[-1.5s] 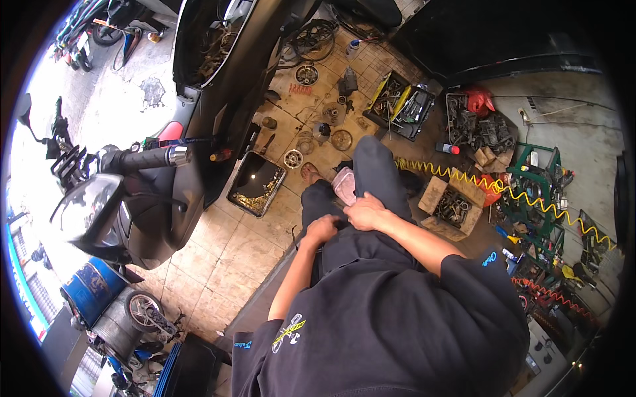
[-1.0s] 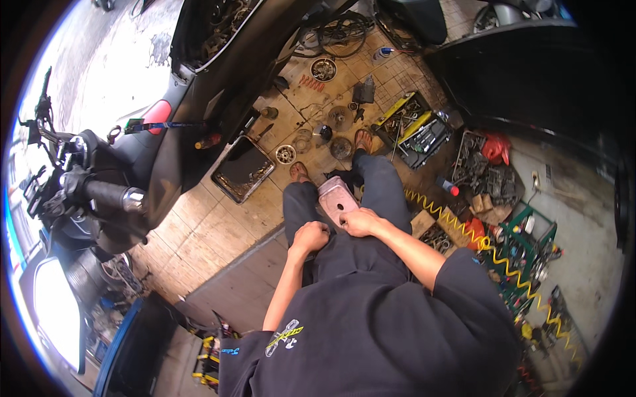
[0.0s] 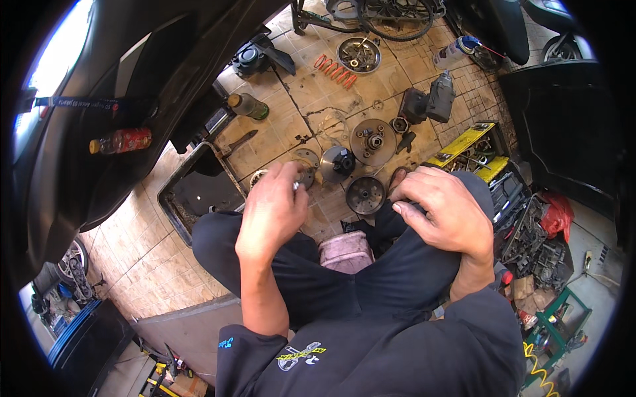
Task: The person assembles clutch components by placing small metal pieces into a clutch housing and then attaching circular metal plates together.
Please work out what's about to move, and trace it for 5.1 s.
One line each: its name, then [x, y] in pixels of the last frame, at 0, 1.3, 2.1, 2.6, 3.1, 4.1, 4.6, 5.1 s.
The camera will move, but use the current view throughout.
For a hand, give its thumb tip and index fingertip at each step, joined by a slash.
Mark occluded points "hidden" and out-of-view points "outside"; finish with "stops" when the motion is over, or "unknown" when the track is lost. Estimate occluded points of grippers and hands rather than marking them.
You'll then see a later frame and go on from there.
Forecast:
left hand: [301, 187]/[301, 169] [255, 213]/[255, 208] [281, 181]/[288, 160] unknown
right hand: [400, 208]/[405, 201] [483, 136]/[472, 119] [502, 167]/[494, 159] unknown

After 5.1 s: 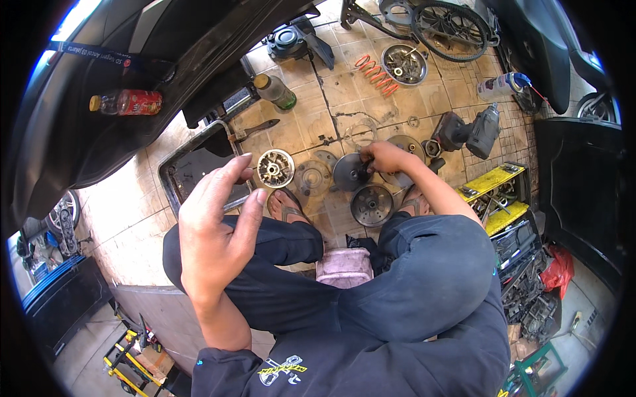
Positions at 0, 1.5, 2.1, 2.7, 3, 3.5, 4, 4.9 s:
black notched clutch housing plate: [362, 169] [121, 220] outside outside outside outside [306, 385] [178, 346]
small dark slider piece: hidden [337, 122] [352, 206] [367, 242] [348, 266] [356, 252] hidden hidden
left hand: [254, 196]/[245, 160] [147, 184]/[164, 155] [252, 205]/[350, 205] [329, 212]/[394, 239] [323, 225]/[392, 257] [319, 203]/[390, 248] [356, 220]/[391, 241] [198, 168]/[340, 178]
right hand: [369, 170]/[366, 157] [334, 109]/[331, 109] [344, 236]/[342, 180] [385, 253]/[365, 234] [388, 254]/[348, 276] [372, 248]/[347, 229] [372, 249]/[342, 224] [397, 167]/[375, 142]

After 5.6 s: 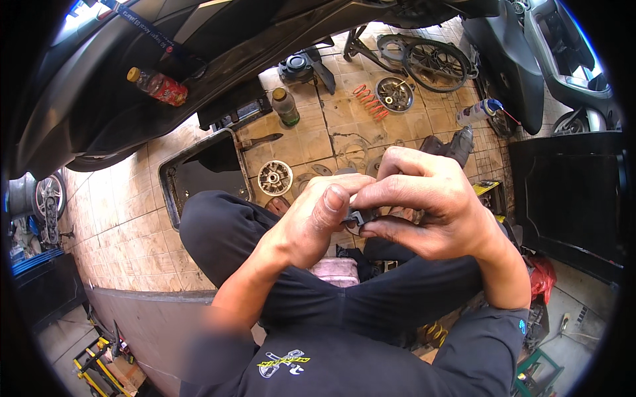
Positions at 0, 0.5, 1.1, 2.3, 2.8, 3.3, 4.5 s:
black notched clutch housing plate: [358, 216] [365, 204] [336, 172] [333, 184] [328, 183] [337, 187] [342, 200]
small dark slider piece: [356, 217] [400, 189] [376, 201] [394, 145] [374, 147] [369, 165] [411, 159]
left hand: [331, 189]/[385, 200] [349, 168]/[379, 199] [354, 182]/[366, 144] [275, 140]/[360, 140] [268, 149]/[348, 135] [315, 194]/[361, 134] [322, 203]/[376, 166]
right hand: [376, 227]/[358, 196] [396, 212]/[384, 184] [374, 229]/[391, 201] [396, 156]/[388, 155] [384, 148]/[364, 148] [377, 174]/[358, 161] [412, 176]/[403, 141]

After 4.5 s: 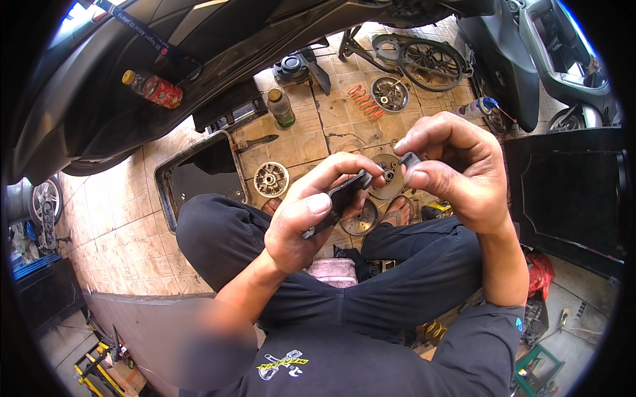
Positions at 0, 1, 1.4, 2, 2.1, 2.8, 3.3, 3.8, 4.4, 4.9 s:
black notched clutch housing plate: [340, 201] [348, 206] [359, 227] [360, 238] [361, 238] [361, 234] [369, 235] [358, 207] [281, 151] [312, 170]
small dark slider piece: [409, 160] [375, 180] [384, 208] [394, 245] [395, 245] [389, 229] [387, 214] [385, 200] [297, 116] [332, 137]
small dark slider piece: hidden hidden [358, 200] [354, 202] [356, 202] [373, 196] [375, 207] [316, 183] [244, 156] [274, 176]
small dark slider piece: hidden hidden hidden hidden hidden hidden hidden hidden [386, 159] [356, 220]
left hand: [320, 205]/[374, 166] [297, 140]/[384, 193] [333, 153]/[389, 232] [341, 157]/[404, 237] [338, 158]/[403, 237] [342, 157]/[400, 234] [351, 162]/[401, 236] [338, 162]/[393, 196] [219, 132]/[311, 99] [251, 148]/[335, 124]
right hand: [410, 176]/[401, 142] [384, 190]/[378, 166] [373, 210]/[365, 189] [369, 210]/[355, 195] [368, 214]/[351, 192] [393, 204]/[373, 190] [399, 213]/[383, 196] [377, 190]/[345, 135] [389, 163]/[380, 149] [359, 229]/[360, 211]

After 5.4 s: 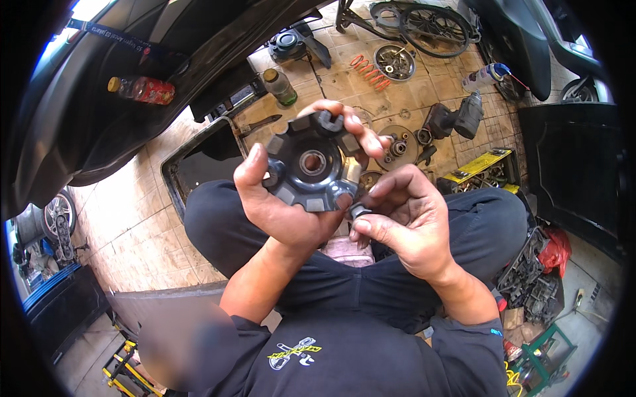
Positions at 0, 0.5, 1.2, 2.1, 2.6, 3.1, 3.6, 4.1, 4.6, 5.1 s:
black notched clutch housing plate: [312, 162] [316, 168] [350, 180] [359, 124] [351, 125] [320, 114] stops
small dark slider piece: [270, 176] [288, 170] hidden hidden hidden hidden hidden hidden hidden hidden
small dark slider piece: [359, 211] [352, 191] [357, 211] [369, 160] hidden hidden hidden hidden hidden hidden
round silver metal plate with pins: [313, 167] [313, 167] [313, 167] [313, 167] [313, 167] [313, 167] [313, 167] [309, 169] [329, 130] [294, 109]
left hand: [239, 149]/[335, 101] [263, 141]/[334, 117] [324, 131]/[371, 133] [312, 65]/[366, 64] [255, 80]/[271, 48] [107, 169]/[134, 117] [109, 158]/[132, 127] [122, 166]/[156, 132] [241, 96]/[247, 71] [200, 118]/[266, 52]
right hand: [363, 220]/[377, 196] [362, 207]/[361, 194] [373, 215]/[364, 139] [381, 153]/[345, 66] [367, 140]/[351, 113] [320, 129]/[323, 101] [315, 159]/[311, 151] [306, 168]/[311, 166] [340, 106]/[347, 97] [423, 189]/[424, 182]

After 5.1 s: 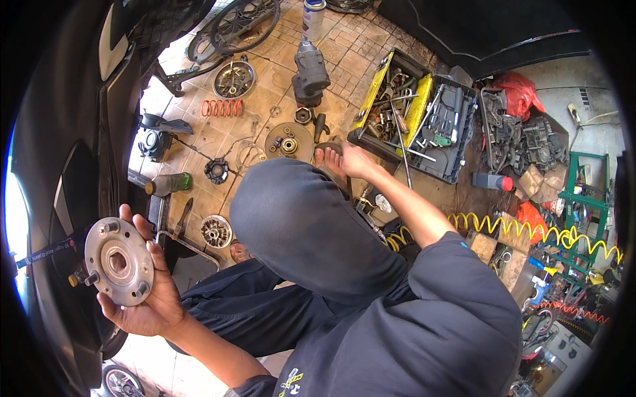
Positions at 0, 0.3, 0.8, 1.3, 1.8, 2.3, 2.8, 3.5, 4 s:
round silver metal plate with pins: [118, 261] [136, 270] [163, 272] outside [253, 324] [199, 252] [276, 110] [271, 173] [393, 263]
small clear plastic packet: hidden hidden [356, 159] [297, 145] [382, 174] [406, 210] [405, 260] [408, 242] [483, 216]
left hand: [101, 295]/[101, 223] [104, 311]/[101, 221] [114, 279]/[122, 235] [264, 337]/[237, 211] [237, 324]/[205, 226] [141, 270]/[152, 172] [240, 66]/[269, 72] [261, 124]/[275, 123] [333, 164]/[307, 208]
right hand: [341, 157]/[340, 148] [346, 151]/[346, 143] [353, 163]/[354, 161] [328, 166]/[339, 159] [388, 186]/[391, 193] [407, 219]/[410, 226] [405, 269]/[408, 266] [414, 244]/[411, 243] [493, 209]/[493, 210]

